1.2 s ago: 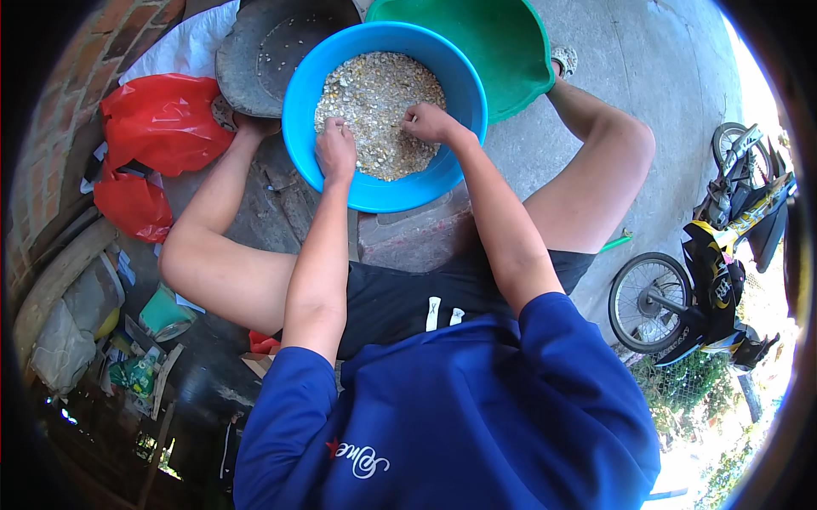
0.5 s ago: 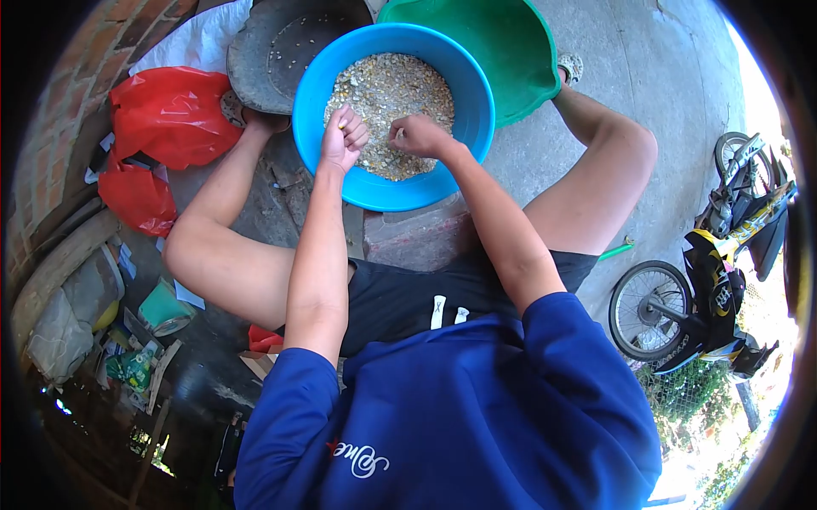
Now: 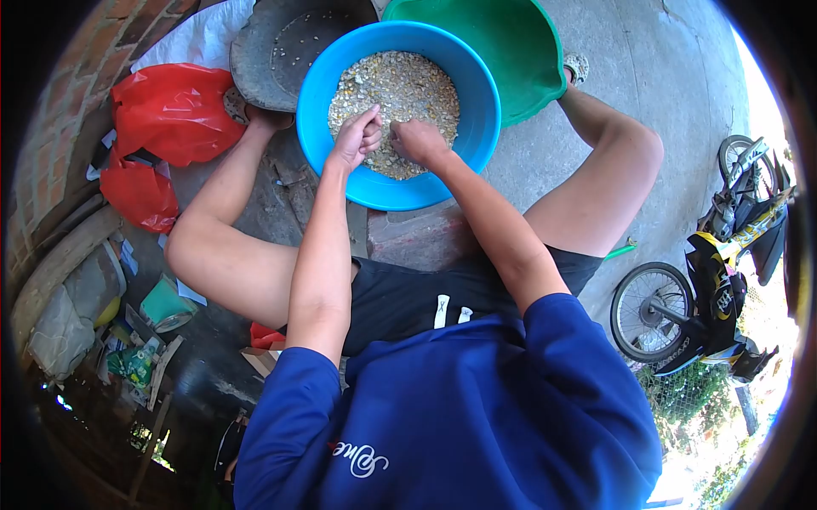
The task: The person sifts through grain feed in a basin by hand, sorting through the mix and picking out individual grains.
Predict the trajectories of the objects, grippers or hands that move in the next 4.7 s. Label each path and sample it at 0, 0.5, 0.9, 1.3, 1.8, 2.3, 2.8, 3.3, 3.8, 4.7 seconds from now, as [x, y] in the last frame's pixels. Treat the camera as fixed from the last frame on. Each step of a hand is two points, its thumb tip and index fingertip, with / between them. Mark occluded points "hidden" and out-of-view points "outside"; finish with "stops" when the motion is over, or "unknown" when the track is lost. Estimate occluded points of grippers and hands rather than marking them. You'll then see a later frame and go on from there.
small bunch of yellow corn kernels: hidden hidden hidden hidden hidden [398, 109] hidden hidden hidden [370, 97]
left hand: [373, 105]/[376, 122] [385, 136]/[380, 132] [383, 139]/[379, 136] [385, 138]/[380, 136] [387, 117]/[383, 125] [399, 99]/[397, 110] [364, 101]/[370, 112] [358, 99]/[365, 96] [372, 97]/[367, 96] [369, 95]/[366, 105]
right hand: [398, 141]/[401, 138] [417, 107]/[420, 125] [425, 111]/[410, 115] [434, 102]/[429, 100] [432, 97]/[435, 94] [428, 95]/[432, 93] [418, 88]/[418, 87] [394, 89]/[395, 85] [378, 85]/[384, 81] [404, 74]/[415, 96]

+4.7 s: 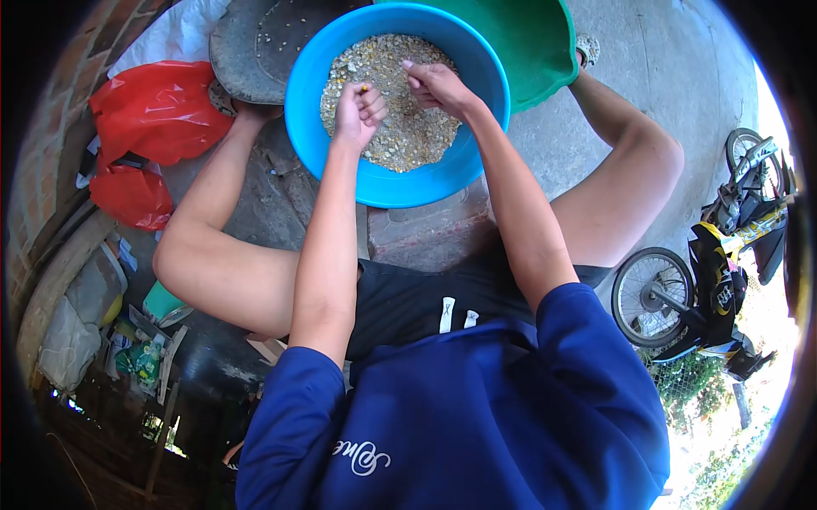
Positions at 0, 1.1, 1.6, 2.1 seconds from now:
small bunch of yellow corn kernels: [365, 88] [361, 134] hidden hidden
left hand: [364, 85]/[362, 96] [368, 122]/[382, 116] [379, 140]/[384, 145] [367, 156]/[372, 153]
right hand: [403, 62]/[416, 87] [413, 130]/[408, 136] [422, 146]/[418, 144] [427, 151]/[421, 147]

